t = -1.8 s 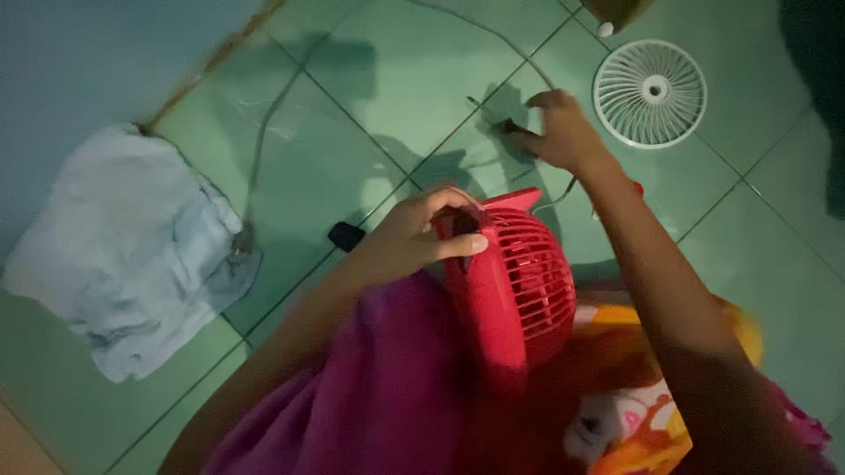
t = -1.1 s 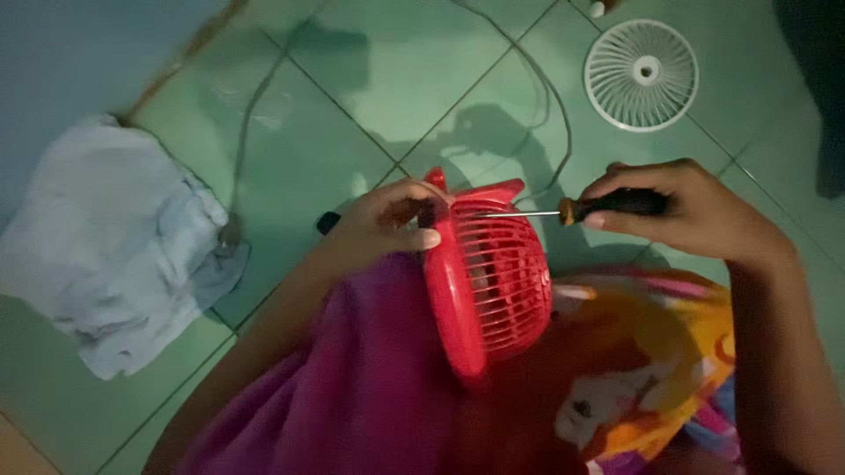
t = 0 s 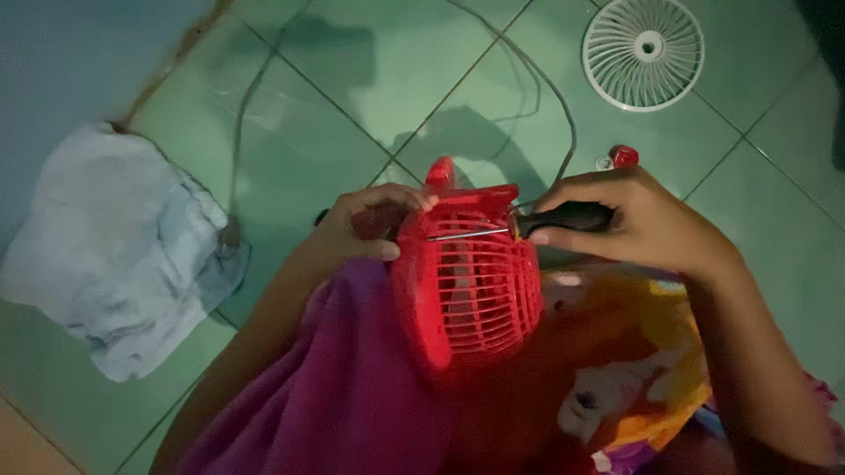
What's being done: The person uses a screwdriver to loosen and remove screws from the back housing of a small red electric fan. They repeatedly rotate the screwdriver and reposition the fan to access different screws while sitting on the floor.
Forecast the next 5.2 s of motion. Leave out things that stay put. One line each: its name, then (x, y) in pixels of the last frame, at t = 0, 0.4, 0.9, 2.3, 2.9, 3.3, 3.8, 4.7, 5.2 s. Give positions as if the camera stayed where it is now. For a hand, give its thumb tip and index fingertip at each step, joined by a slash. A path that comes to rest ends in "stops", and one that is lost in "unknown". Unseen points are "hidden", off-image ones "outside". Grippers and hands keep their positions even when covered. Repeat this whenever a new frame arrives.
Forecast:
small red electric fan: (465, 281) (468, 278) (466, 278) (477, 280) stops
black and yellow screwdriver: (543, 222) (542, 221) (529, 231) (563, 234) (553, 240) (561, 234) (563, 239) (571, 248) (560, 245)
left hand: (401, 254)/(423, 210) (407, 251)/(424, 210) (417, 246)/(431, 210) (441, 259)/(443, 221) (440, 250)/(442, 215) (456, 254)/(453, 212) (460, 254)/(456, 216) (455, 261)/(453, 219) (449, 256)/(448, 217)
right hand: (543, 245)/(533, 222) (550, 244)/(542, 219) (540, 242)/(545, 222) (599, 193)/(580, 233) (597, 247)/(596, 226) (625, 200)/(607, 211) (595, 263)/(593, 221) (591, 206)/(595, 248) (599, 226)/(595, 245)

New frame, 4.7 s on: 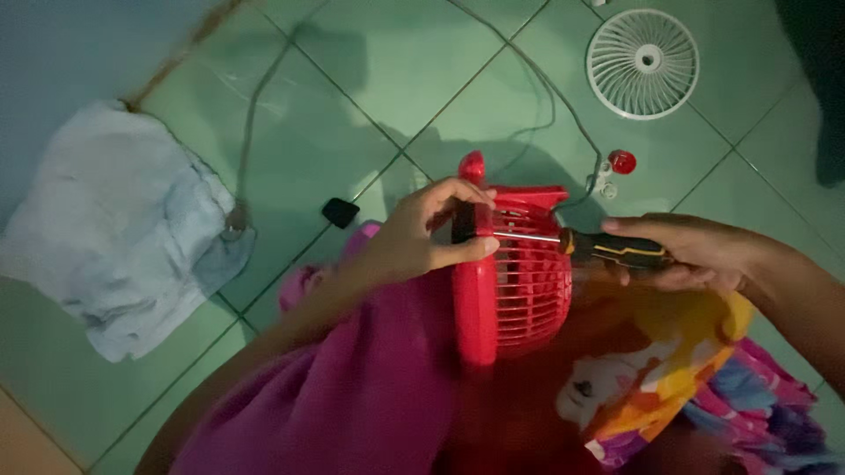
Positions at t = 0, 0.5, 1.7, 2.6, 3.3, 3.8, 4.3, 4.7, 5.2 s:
black and yellow screwdriver: (590, 245) (585, 241) (592, 241) (594, 239) (609, 235) (600, 226) (604, 239) (602, 230) (589, 233)
left hand: (490, 249)/(486, 209) (483, 244)/(481, 207) (488, 247)/(490, 201) (470, 241)/(475, 203) (482, 240)/(486, 198) (476, 214)/(486, 191) (484, 234)/(483, 191) (489, 244)/(488, 197) (469, 230)/(471, 194)
right hand: (614, 206)/(611, 247) (622, 225)/(620, 242) (611, 247)/(625, 252) (622, 270)/(638, 231) (647, 254)/(647, 223) (641, 265)/(649, 234) (640, 235)/(648, 211) (643, 213)/(626, 247) (632, 267)/(632, 226)

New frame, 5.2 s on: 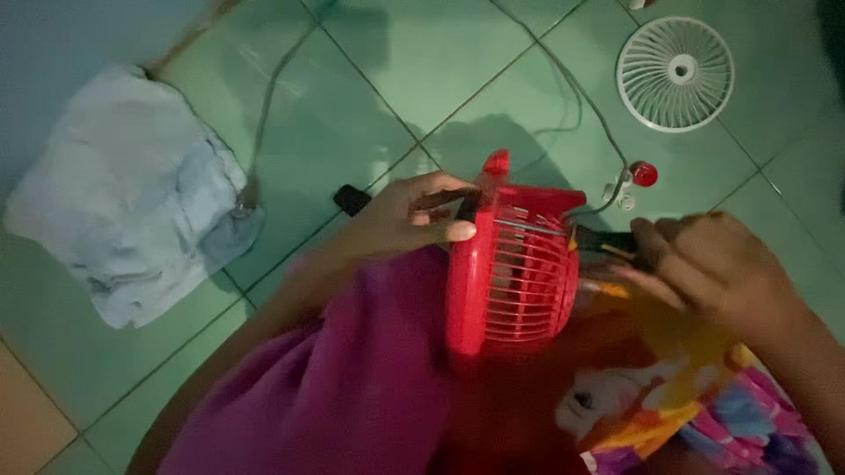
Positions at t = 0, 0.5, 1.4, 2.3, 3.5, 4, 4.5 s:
black and yellow screwdriver: (594, 241) (584, 247) (618, 214) (584, 241) (605, 252) (586, 239) (599, 241)
left hand: (471, 231)/(476, 193) (468, 226)/(475, 193) (500, 210)/(501, 191) (471, 215)/(486, 188) (499, 246)/(504, 209) (483, 222)/(489, 198) (489, 240)/(494, 206)
right hand: (636, 279)/(639, 237) (605, 283)/(632, 228) (661, 212)/(663, 222) (631, 216)/(607, 241) (640, 252)/(638, 257) (656, 239)/(617, 248) (634, 239)/(650, 253)

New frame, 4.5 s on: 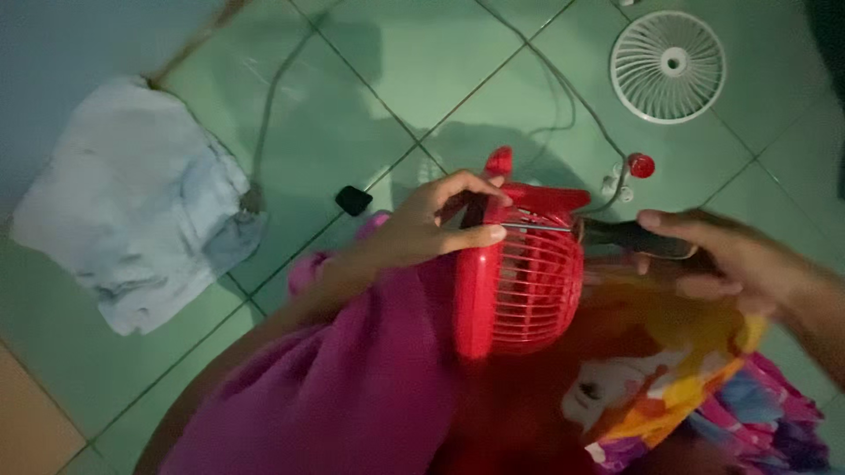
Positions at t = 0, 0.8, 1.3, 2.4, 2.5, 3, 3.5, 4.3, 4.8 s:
black and yellow screwdriver: (602, 234) (603, 231) (585, 233) (597, 226) (598, 232) (584, 225) (594, 235) (612, 235) (603, 144)
left hand: (494, 237)/(497, 203) (495, 227)/(499, 199) (486, 214)/(492, 187) (493, 237)/(489, 202) (493, 235)/(490, 201) (479, 223)/(484, 196) (486, 242)/(489, 205) (505, 252)/(498, 202) (502, 248)/(496, 203)
right hand: (637, 231)/(653, 244) (649, 210)/(641, 212) (619, 264)/(640, 232) (636, 232)/(628, 227) (636, 247)/(629, 233) (609, 244)/(622, 254) (625, 252)/(630, 235) (628, 253)/(622, 222) (558, 169)/(568, 167)

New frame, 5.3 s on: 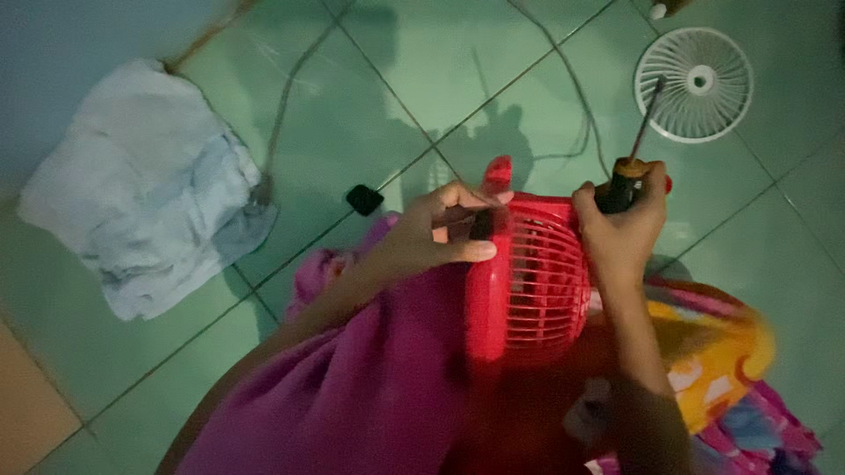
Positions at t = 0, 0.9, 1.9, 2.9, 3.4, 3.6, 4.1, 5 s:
small red electric fan: (527, 280) (535, 279) (521, 267) (512, 271) (514, 272) (514, 272) (522, 274) (512, 271)
black and yellow screwdriver: (625, 179) (620, 164) (600, 151) (607, 242) (610, 235) (612, 238) (619, 235) (588, 248)
left hand: (488, 249)/(490, 216) (525, 253)/(516, 204) (515, 244)/(498, 179) (486, 260)/(488, 208) (492, 261)/(489, 211) (495, 262)/(491, 212) (494, 244)/(496, 209) (469, 236)/(479, 194)
right hand: (588, 192)/(611, 195) (575, 178)/(593, 187) (565, 165)/(573, 174) (616, 268)/(610, 233) (628, 266)/(620, 222) (634, 274)/(625, 226) (633, 260)/(626, 227) (607, 275)/(596, 237)

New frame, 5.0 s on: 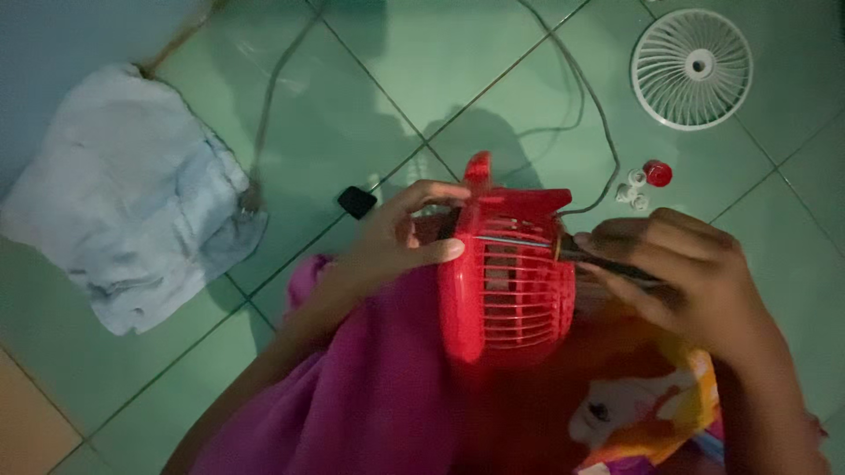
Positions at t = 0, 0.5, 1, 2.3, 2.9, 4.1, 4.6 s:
small red electric fan: (506, 277) (502, 276) (502, 282) (512, 288) (498, 281) (519, 283) (527, 287)
black and yellow screwdriver: (582, 251) (572, 229) (570, 233) (605, 262) (576, 251) (608, 255) (613, 258)
left hand: (460, 243)/(470, 198) (464, 242)/(464, 207) (464, 241)/(462, 206) (492, 274)/(491, 225) (469, 251)/(479, 213) (500, 264)/(504, 223) (514, 268)/(514, 224)
right hand: (602, 278)/(591, 240) (643, 211)/(615, 194) (608, 252)/(606, 238) (641, 232)/(620, 269) (663, 254)/(630, 251) (658, 264)/(659, 260) (634, 262)/(650, 288)

